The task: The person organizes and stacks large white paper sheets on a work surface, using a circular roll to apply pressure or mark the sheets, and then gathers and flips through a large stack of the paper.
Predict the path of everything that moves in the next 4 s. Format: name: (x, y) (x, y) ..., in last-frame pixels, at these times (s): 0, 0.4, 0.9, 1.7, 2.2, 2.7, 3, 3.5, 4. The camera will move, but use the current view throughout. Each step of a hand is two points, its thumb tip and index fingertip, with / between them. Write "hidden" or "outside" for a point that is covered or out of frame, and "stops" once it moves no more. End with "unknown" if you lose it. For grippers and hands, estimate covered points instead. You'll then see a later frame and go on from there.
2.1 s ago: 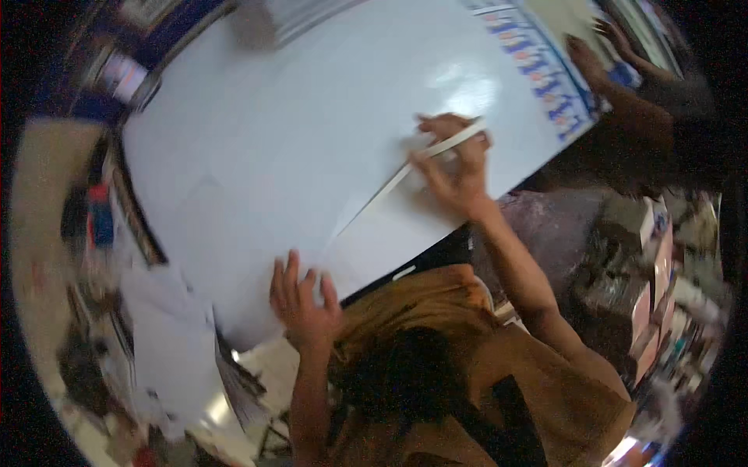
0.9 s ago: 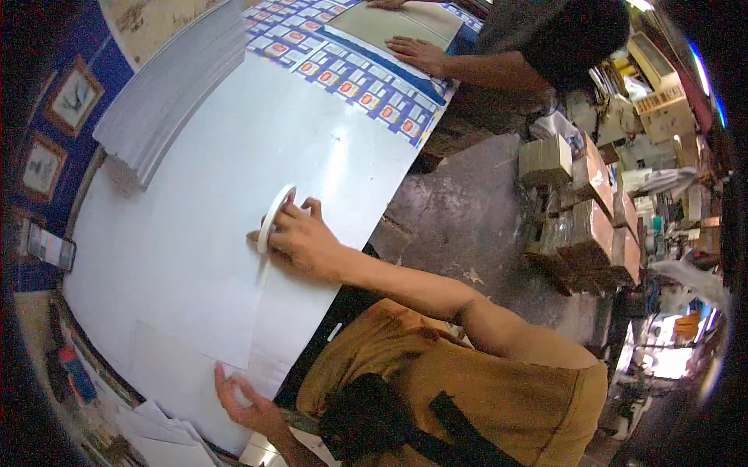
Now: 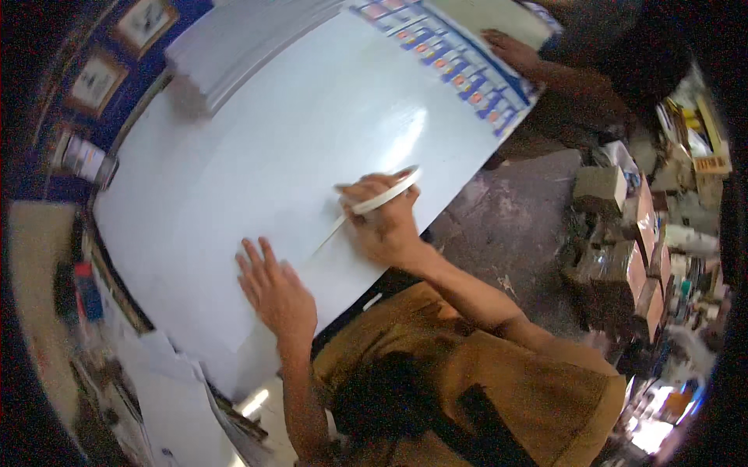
white tape roll: (387, 190) (392, 185) (392, 183) (375, 201) (362, 210) (367, 211) (368, 211) (423, 219) (414, 189)
large white paper sheet: (251, 239) (242, 232) (248, 232) (239, 240) (243, 234) (225, 248) (229, 246) (235, 241) (242, 236)
left hand: (282, 262)/(261, 234) (288, 260)/(263, 231) (297, 254)/(263, 229) (284, 259)/(256, 235) (311, 244)/(285, 214) (317, 245)/(286, 216) unknown
right hand: (352, 211)/(341, 189) (357, 202)/(345, 180) (358, 203)/(342, 178) (347, 225)/(331, 204) (341, 240)/(328, 221) (350, 228)/(338, 216) (353, 233)/(340, 218) (372, 214)/(365, 213) (370, 193)/(364, 185)

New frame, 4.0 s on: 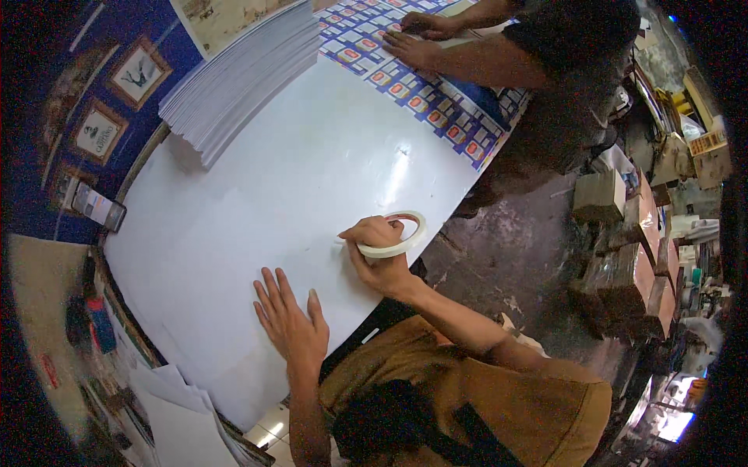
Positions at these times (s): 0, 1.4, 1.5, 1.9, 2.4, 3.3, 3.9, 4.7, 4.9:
white tape roll: (392, 233) (390, 228) (392, 228) (391, 227) (393, 216) (392, 224) (391, 224) (415, 233) (418, 238)
large white paper sheet: (240, 286) (273, 317) (276, 336) (172, 372) hidden (187, 445) stops
large white paper sheet: hidden (156, 243) (156, 243) (156, 243) (156, 243) (156, 243) (164, 249) (266, 271) (270, 276)
left hand: (309, 290)/(276, 265) (318, 325)/(256, 306) (352, 352)/(290, 320) (186, 385)/(176, 377) unknown
right hand: (352, 241)/(345, 234) (352, 237)/(348, 227) (355, 236)/(351, 227) (355, 236)/(352, 223) (364, 220)/(361, 213) (354, 232)/(350, 224) (354, 234)/(349, 224) (368, 226)/(373, 209) (371, 226)/(377, 209)

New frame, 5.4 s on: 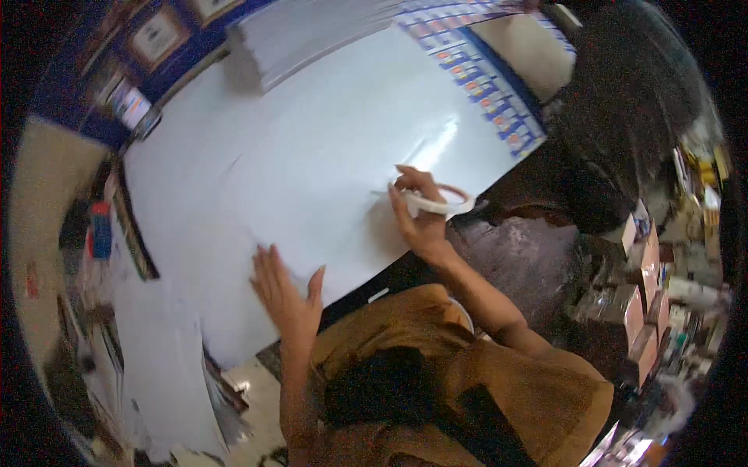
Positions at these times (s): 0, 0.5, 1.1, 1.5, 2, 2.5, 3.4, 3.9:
white tape roll: (439, 198) (371, 241) (360, 235) (360, 237) (406, 197) (414, 168) (352, 243) (457, 198)
large white paper sheet: (327, 193) (310, 184) (311, 184) (311, 184) (313, 184) (319, 188) (289, 203) (297, 199)
left hand: (321, 268)/(270, 243) (328, 285)/(304, 262) (329, 287)/(313, 275) (329, 289)/(317, 273) (328, 289)/(322, 276) (327, 290)/(321, 278) (305, 253)/(288, 223) (303, 254)/(288, 224)
right hand: (392, 187)/(399, 165) (328, 257)/(311, 231) (330, 253)/(309, 241) (331, 253)/(309, 242) (370, 207)/(367, 181) (384, 186)/(375, 163) (326, 262)/(312, 235) (418, 191)/(418, 173)

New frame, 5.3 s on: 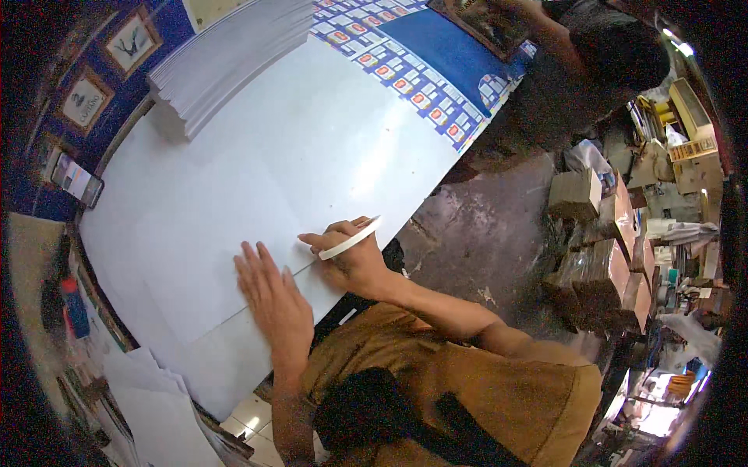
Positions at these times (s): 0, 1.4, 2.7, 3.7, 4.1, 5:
white tape roll: (351, 238) (358, 247) (407, 187) (390, 187) (395, 185) (424, 185)
large white paper sheet: (222, 251) (229, 241) hidden (163, 438) stops
large white paper sheet: (129, 204) (129, 204) (129, 204) (136, 224) (150, 219) (255, 242)
left hand: (279, 270)/(255, 241) (306, 257)/(265, 238) unknown
right hand: (322, 260)/(303, 234) (323, 269)/(312, 251) (368, 197)/(367, 186) (365, 183)/(363, 177) (358, 188)/(358, 178) (381, 171)/(382, 160)

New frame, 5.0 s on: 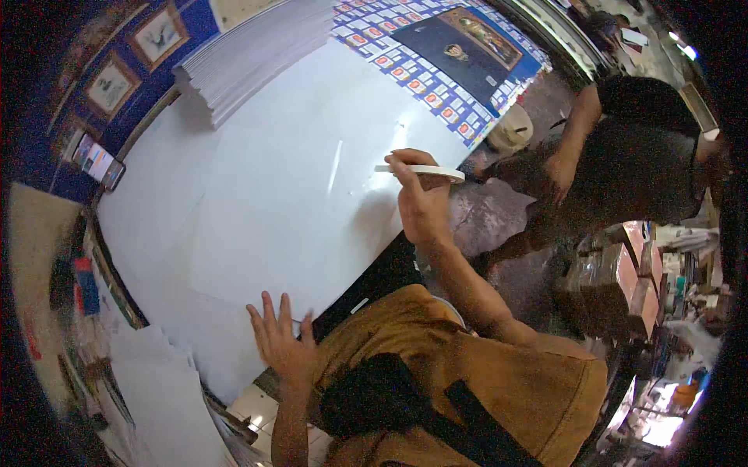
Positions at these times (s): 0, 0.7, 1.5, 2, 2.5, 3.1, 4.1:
white tape roll: (436, 173) (418, 194) (313, 266) (313, 270) (377, 172) (372, 172) (418, 219)
large white paper sheet: (275, 228) (285, 213) (266, 215) (270, 216) (271, 217) (279, 212) (249, 239)
left hand: (310, 314)/(279, 292) (292, 299)/(274, 282) (301, 314)/(270, 301) (300, 316)/(285, 302) (302, 313)/(290, 303) (300, 314)/(288, 305) (274, 282)/(253, 259)
right hand: (397, 159)/(398, 150) (372, 196)/(371, 181) (292, 292)/(274, 282) (298, 293)/(278, 284) (345, 193)/(341, 170) (352, 196)/(339, 178) (369, 221)/(368, 218)

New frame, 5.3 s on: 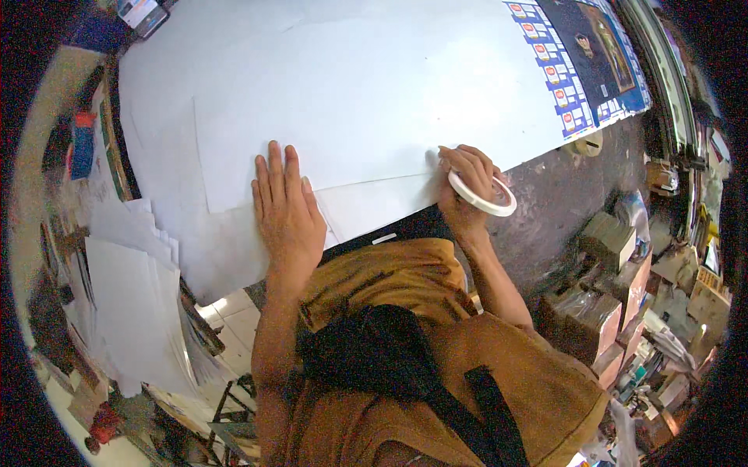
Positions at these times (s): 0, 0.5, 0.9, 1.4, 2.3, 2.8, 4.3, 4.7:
white tape roll: (483, 193) (491, 181) (487, 180) (536, 132) (530, 127) (522, 131) (331, 196) (332, 199)
large white paper sheet: (316, 117) (319, 116) (314, 113) (280, 122) (124, 316) (136, 321) stops
large white paper sheet: (175, 76) (175, 76) (175, 76) (175, 76) (175, 76) (187, 52) (272, 130) (275, 126)
left hand: (305, 179)/(285, 142) (413, 167)/(395, 126) (417, 167)/(398, 120) (353, 152)/(303, 102) (157, 339)/(130, 328) (205, 85)/(199, 48) (302, 249)/(258, 226) (302, 247)/(273, 226)
right hand: (447, 166)/(443, 147) (441, 168)/(446, 154) (435, 167)/(440, 155) (502, 102)/(506, 91) (499, 100)/(499, 90) (486, 101)/(487, 91) (287, 228)/(264, 201) (291, 220)/(263, 199)

